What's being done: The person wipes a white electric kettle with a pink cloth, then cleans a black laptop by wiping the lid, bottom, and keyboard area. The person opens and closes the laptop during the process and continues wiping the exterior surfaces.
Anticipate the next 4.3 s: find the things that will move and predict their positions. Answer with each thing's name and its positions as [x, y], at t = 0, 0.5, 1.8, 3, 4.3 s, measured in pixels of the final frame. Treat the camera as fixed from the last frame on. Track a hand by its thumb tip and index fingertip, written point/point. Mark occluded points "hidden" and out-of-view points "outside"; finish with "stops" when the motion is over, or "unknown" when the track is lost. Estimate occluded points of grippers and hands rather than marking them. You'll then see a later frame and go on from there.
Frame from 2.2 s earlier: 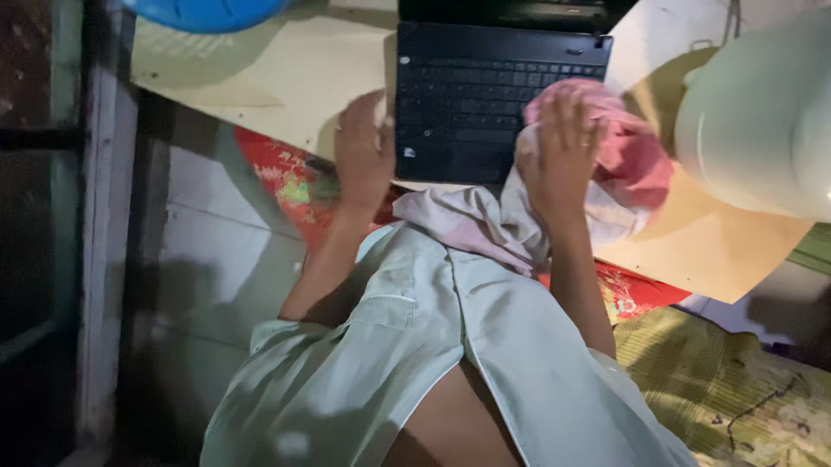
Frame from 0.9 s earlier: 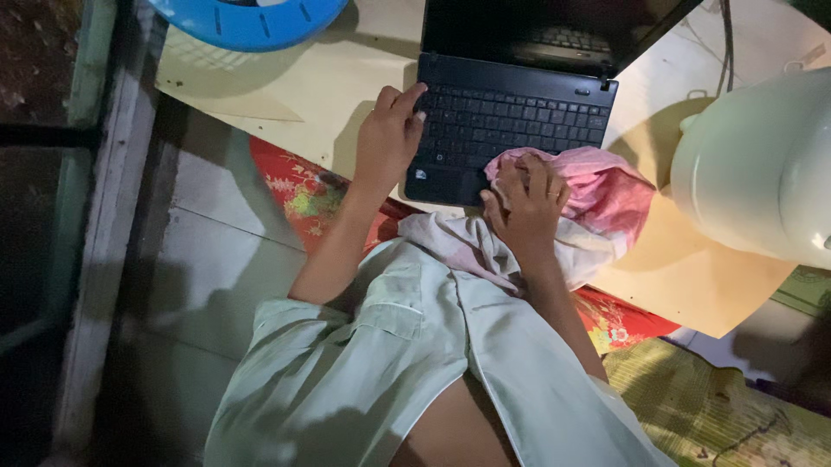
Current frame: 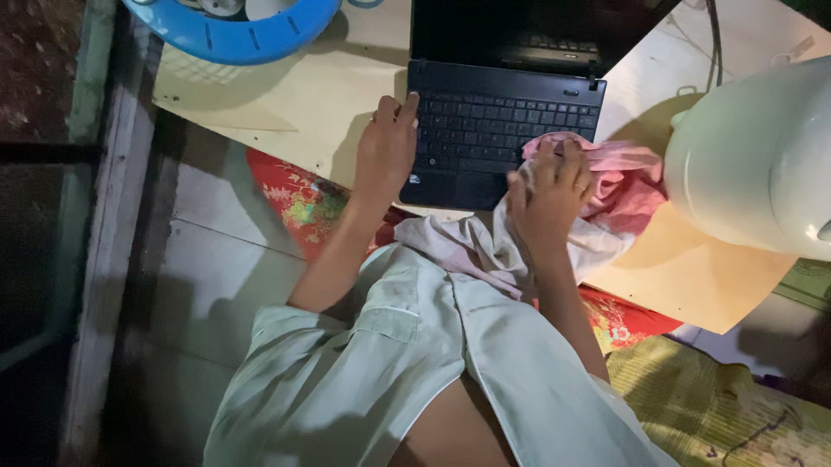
pink and white cloth: [558, 208] [561, 204] [558, 190] [552, 187] [545, 207]
left hand: [413, 123]/[414, 94] [413, 122]/[410, 91] [434, 131]/[409, 90] [433, 149]/[414, 104] [433, 126]/[407, 82]
right hand: [510, 174]/[545, 139] [515, 171]/[550, 130] [508, 153]/[561, 116] [509, 139]/[555, 98] [494, 185]/[542, 145]

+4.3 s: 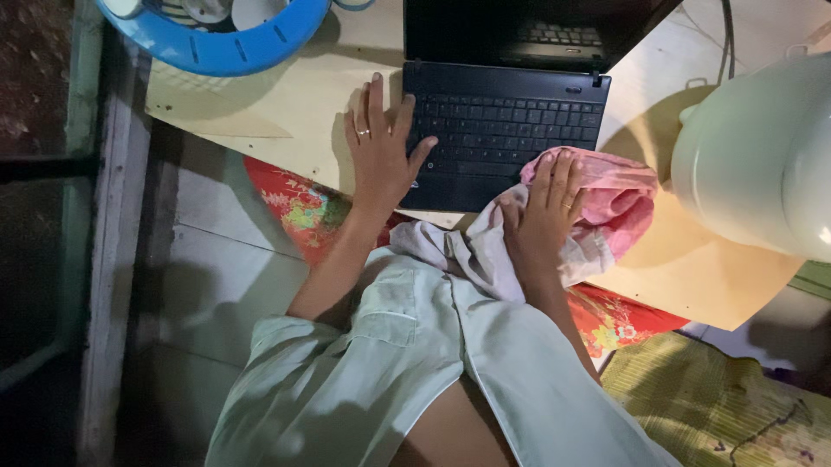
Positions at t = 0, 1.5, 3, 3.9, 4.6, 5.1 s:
pink and white cloth: [552, 218] [564, 177] [544, 226] [647, 201] [690, 305] [686, 187]
left hand: [437, 140]/[409, 97] [432, 137]/[402, 91] [497, 221]/[501, 193] [545, 100]/[533, 111] [543, 269]/[582, 246] [652, 138]/[660, 98]
right hand: [500, 196]/[548, 156] [511, 131]/[567, 83] [527, 218]/[547, 196] [747, 251]/[770, 255] [755, 264]/[810, 265] [693, 253]/[787, 227]

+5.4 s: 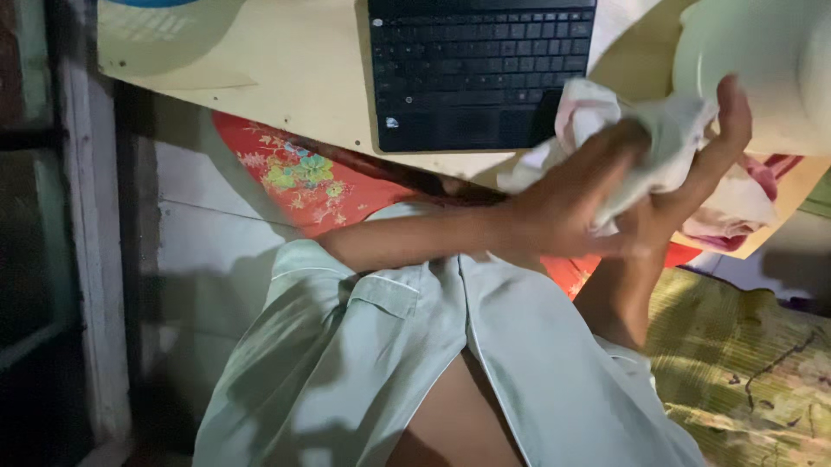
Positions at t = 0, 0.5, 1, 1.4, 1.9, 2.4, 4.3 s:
pink and white cloth: [649, 162] [646, 165] [621, 156] [590, 159] [584, 116] [588, 149] [608, 178]
left hand: [641, 235]/[660, 144] [467, 125]/[459, 81] [451, 129]/[422, 70] [443, 125]/[418, 71] [444, 130]/[406, 68] [446, 120]/[407, 65] unknown
right hand: [633, 161]/[746, 106] [602, 138]/[668, 99] [525, 107]/[549, 60] [463, 148]/[481, 99] [469, 77]/[494, 23] [474, 136]/[499, 85] [518, 154]/[559, 126]

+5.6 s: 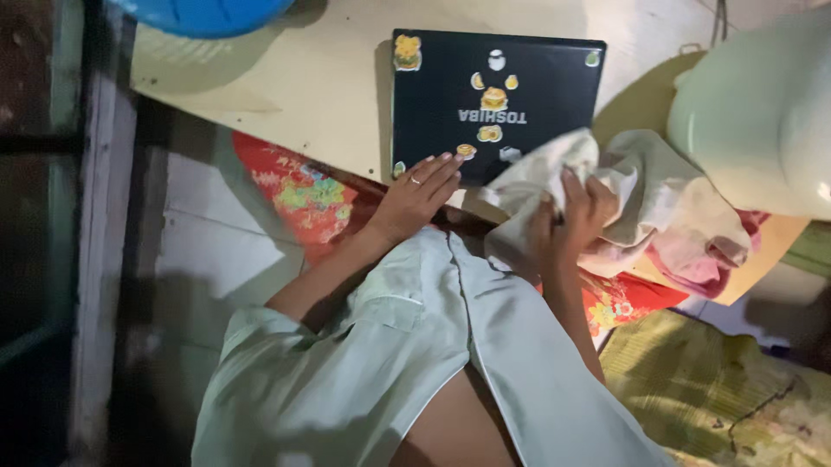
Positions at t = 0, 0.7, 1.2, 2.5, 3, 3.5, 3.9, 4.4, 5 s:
pink and white cloth: [621, 208] [608, 149] [620, 141] [584, 109] [602, 153] [580, 103] [599, 163] [585, 152] [600, 173]
left hand: [444, 193]/[457, 173] [414, 141]/[395, 122] [444, 51]/[430, 27] [453, 56]/outside [464, 56]/outside [440, 42]/[432, 0] [448, 38]/outside [466, 48]/[456, 14] [470, 34]/outside
right hand: [548, 194]/[568, 172] [567, 65]/[604, 25] [556, 78]/[606, 38] [470, 54]/outside [518, 103]/[563, 53] [474, 12]/outside [516, 137]/[555, 90] [483, 105]/[517, 49] [493, 150]/[523, 97]

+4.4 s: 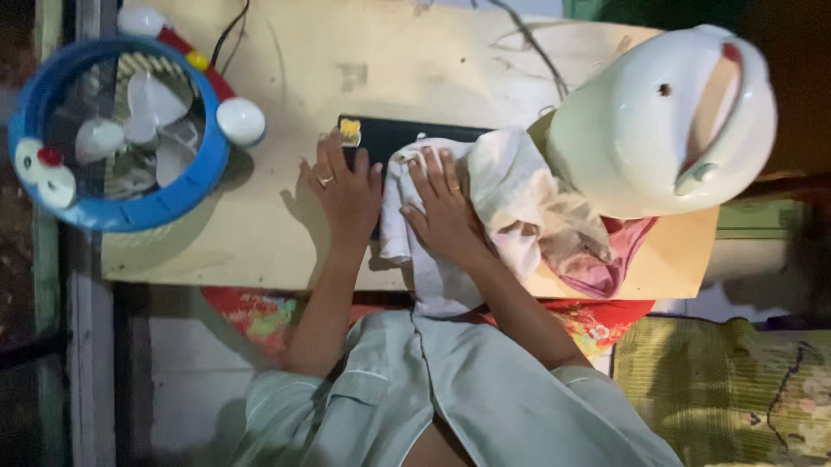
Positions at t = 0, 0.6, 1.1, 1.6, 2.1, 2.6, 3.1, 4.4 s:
black Toshiba laptop: [418, 179] [418, 179] [418, 179] [418, 179] [418, 179] [425, 177] [432, 193] [443, 207]
pink and white cloth: [500, 214] [519, 228] [494, 186] [511, 218] [508, 185] [533, 228] [530, 239] [550, 242]
left hand: [378, 166]/[360, 147] [375, 158]/[351, 130] [366, 158]/[350, 128] [368, 155]/[336, 128] [372, 149]/[336, 128] [375, 143]/[344, 139] [384, 179]/[356, 153] [414, 274]/[425, 267]
right hand: [404, 204]/[414, 157] [425, 235]/[432, 189] [383, 162]/[382, 119] [440, 209]/[453, 165] [418, 146]/[431, 103] [478, 189]/[513, 159] [503, 179]/[529, 155] [533, 220]/[550, 198]

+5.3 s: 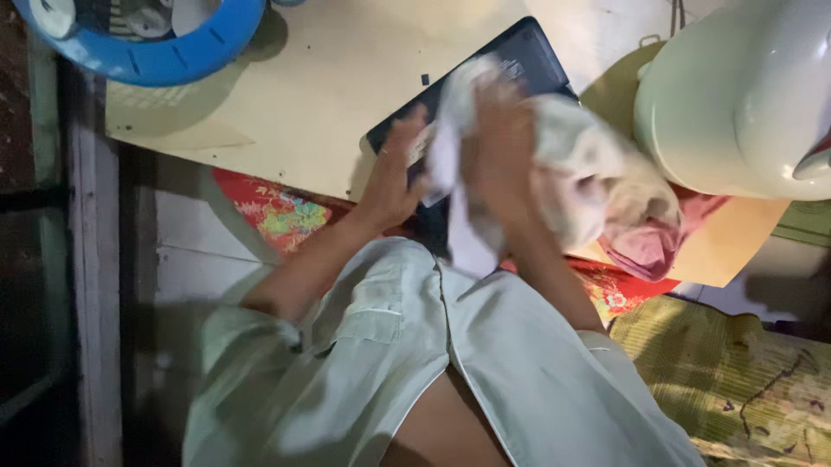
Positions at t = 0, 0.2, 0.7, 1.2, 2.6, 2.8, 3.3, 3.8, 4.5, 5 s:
black Toshiba laptop: [480, 130] [488, 123] [474, 124] [474, 124] [487, 132] [493, 132] [486, 8] [455, 2] [466, 63] [467, 74]
pink and white cloth: [552, 175] [541, 170] [548, 136] [567, 198] [618, 225] stops
left hand: [434, 189]/[423, 126] [430, 147]/[386, 92] [407, 91]/[403, 65] [423, 81]/[420, 80] [408, 203]/[435, 157] [436, 180]/[460, 161] [449, 42]/outside outside [404, 55]/[395, 43] [412, 79]/[350, 50]
right hand: [473, 134]/[486, 86] [448, 146]/[457, 98] [513, 85]/[554, 43] [513, 189]/[548, 160] [463, 221]/[472, 197] [468, 224]/[481, 197] [433, 139]/[427, 107] [460, 157]/[454, 138] [552, 134]/[553, 127] [572, 107]/[575, 101]

